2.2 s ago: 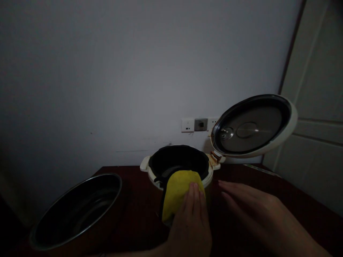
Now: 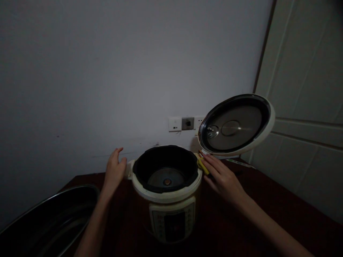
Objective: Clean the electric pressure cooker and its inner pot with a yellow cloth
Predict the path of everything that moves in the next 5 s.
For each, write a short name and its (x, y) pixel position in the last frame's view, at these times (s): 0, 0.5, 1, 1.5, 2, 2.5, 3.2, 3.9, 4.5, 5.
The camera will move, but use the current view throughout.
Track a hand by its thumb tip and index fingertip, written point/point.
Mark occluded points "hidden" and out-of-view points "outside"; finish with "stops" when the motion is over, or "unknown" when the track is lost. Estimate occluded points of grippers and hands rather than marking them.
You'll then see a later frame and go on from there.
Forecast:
yellow cloth with black trim: (204, 166) (206, 166) (211, 170) (211, 186) (156, 205) (142, 175) (166, 193) (217, 180) (130, 148) (133, 155)
left hand: (124, 157)/(124, 148) (130, 156)/(133, 156) (135, 156)/(133, 161) (133, 158)/(133, 162) (134, 159)/(134, 163) (133, 159)/(135, 159) (136, 157)/(138, 156) (135, 156)/(138, 159) (128, 161)/(130, 170) (128, 161)/(130, 169)
right hand: (207, 174)/(201, 161) (210, 176)/(198, 164) (212, 182)/(197, 170) (209, 199)/(194, 185) (139, 226)/(131, 211) (119, 193)/(122, 181) (157, 219)/(147, 207) (227, 193)/(214, 177) (132, 150)/(126, 150) (133, 157)/(131, 157)

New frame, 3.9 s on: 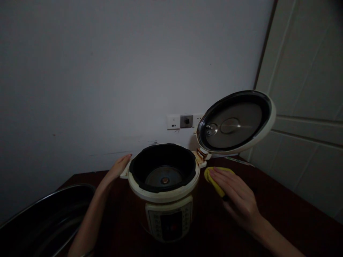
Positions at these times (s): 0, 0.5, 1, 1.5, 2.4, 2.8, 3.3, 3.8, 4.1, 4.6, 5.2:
yellow cloth with black trim: (215, 179) (127, 147) (130, 154) (139, 149) (151, 143) (165, 142) (177, 146) (185, 152) (187, 166) (147, 190) (128, 174)
left hand: (132, 155)/(135, 158) (126, 160)/(127, 169) stops
right hand: (225, 192)/(211, 176) (129, 149)/(123, 149) (130, 156)/(128, 156) (145, 149)/(138, 150) (156, 143)/(149, 143) (170, 142)/(165, 143) (185, 148)/(181, 147) (193, 156)/(187, 153) (195, 177)/(187, 169) (151, 206)/(145, 201) (142, 168)/(124, 174)

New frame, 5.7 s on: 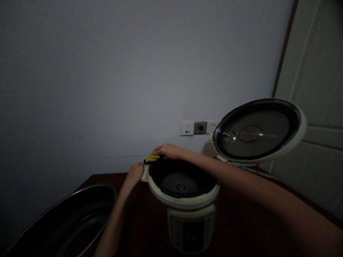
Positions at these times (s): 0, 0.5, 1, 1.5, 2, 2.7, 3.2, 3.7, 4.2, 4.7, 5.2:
yellow cloth with black trim: (163, 161) (173, 151) (192, 155) (204, 165) (251, 191) (221, 171) (220, 199) (200, 248) (218, 227) (149, 182) (149, 183)
left hand: (144, 164)/(146, 171) (143, 165)/(145, 172) (144, 164)/(144, 171) (144, 164)/(145, 171) (143, 163)/(145, 170) (143, 163)/(144, 170) (142, 164)/(144, 170) (138, 158)/(138, 163) outside/(215, 217) (154, 198)/(149, 179) (142, 196)/(151, 178)

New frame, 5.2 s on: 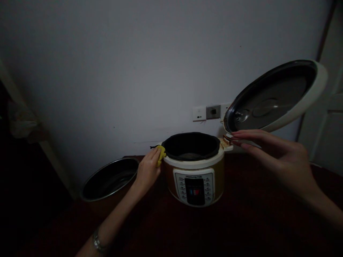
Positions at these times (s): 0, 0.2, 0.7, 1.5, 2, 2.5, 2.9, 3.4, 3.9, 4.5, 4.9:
yellow cloth with black trim: (160, 153) (160, 155) (170, 161) (208, 163) (219, 156) (208, 164) (170, 165) (158, 150) (200, 167) (202, 171) (193, 179)
left hand: (155, 162)/(162, 150) (156, 164)/(163, 153) (169, 171)/(173, 159) (226, 168)/(220, 156) (245, 155)/(243, 157) (204, 168)/(212, 160) (166, 169)/(178, 163) (156, 154)/(162, 147) (197, 175)/(205, 151) (168, 147)/(166, 151) (180, 168)/(170, 175)
right hand: (241, 143)/(234, 139) (240, 143)/(232, 140) (238, 144)/(231, 141) (254, 142)/(244, 141) (258, 143)/(247, 140) (259, 143)/(248, 141) (251, 144)/(241, 142) (242, 147)/(234, 145) (202, 180)/(201, 150) (209, 182)/(200, 170) (197, 198)/(186, 190)

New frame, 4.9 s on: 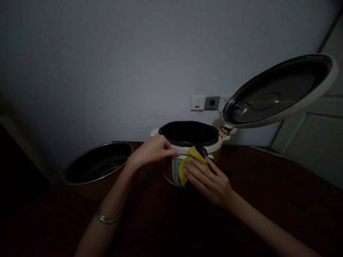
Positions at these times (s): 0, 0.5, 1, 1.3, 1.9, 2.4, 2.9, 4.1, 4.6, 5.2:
yellow cloth with black trim: (193, 164) (193, 166) (188, 187) (184, 199) (200, 176) (201, 204) (217, 177) (175, 193) (178, 168) (190, 204)
left hand: (180, 153)/(168, 160) (180, 157)/(169, 164) (181, 157)/(169, 164) (181, 158)/(171, 164) (181, 157)/(170, 163) (181, 157)/(172, 164) (181, 157)/(171, 164) (170, 153)/(162, 161) (169, 156)/(166, 163) (177, 159)/(170, 165)
right hand: (196, 182)/(185, 174) (198, 184)/(186, 177) (195, 204)/(185, 199) (191, 216)/(182, 211) (210, 186)/(196, 178) (216, 210)/(199, 199) (223, 188)/(216, 173) (179, 200)/(171, 191) (182, 177)/(173, 170) (192, 210)/(184, 203)

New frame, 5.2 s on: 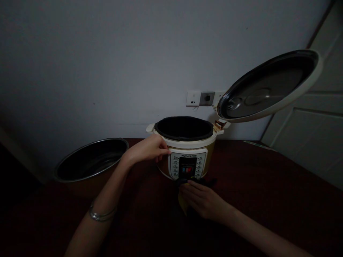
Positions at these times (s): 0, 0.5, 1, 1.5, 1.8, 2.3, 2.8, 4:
yellow cloth with black trim: (185, 196) (162, 179) (187, 197) (218, 172) (227, 153) (211, 182) (215, 158) (167, 160)
left hand: (172, 153)/(165, 160) (172, 154)/(165, 160) (172, 153)/(165, 160) (172, 153)/(165, 160) (172, 153)/(164, 160) (172, 153)/(164, 160) (172, 153)/(164, 160) (145, 119)/(138, 115)
right hand: (187, 201)/(179, 195) (163, 186)/(158, 178) (190, 200)/(183, 196) (227, 179)/(214, 170) (221, 161)/(222, 145) (208, 190)/(204, 176) (215, 169)/(212, 153) (170, 162)/(162, 156)

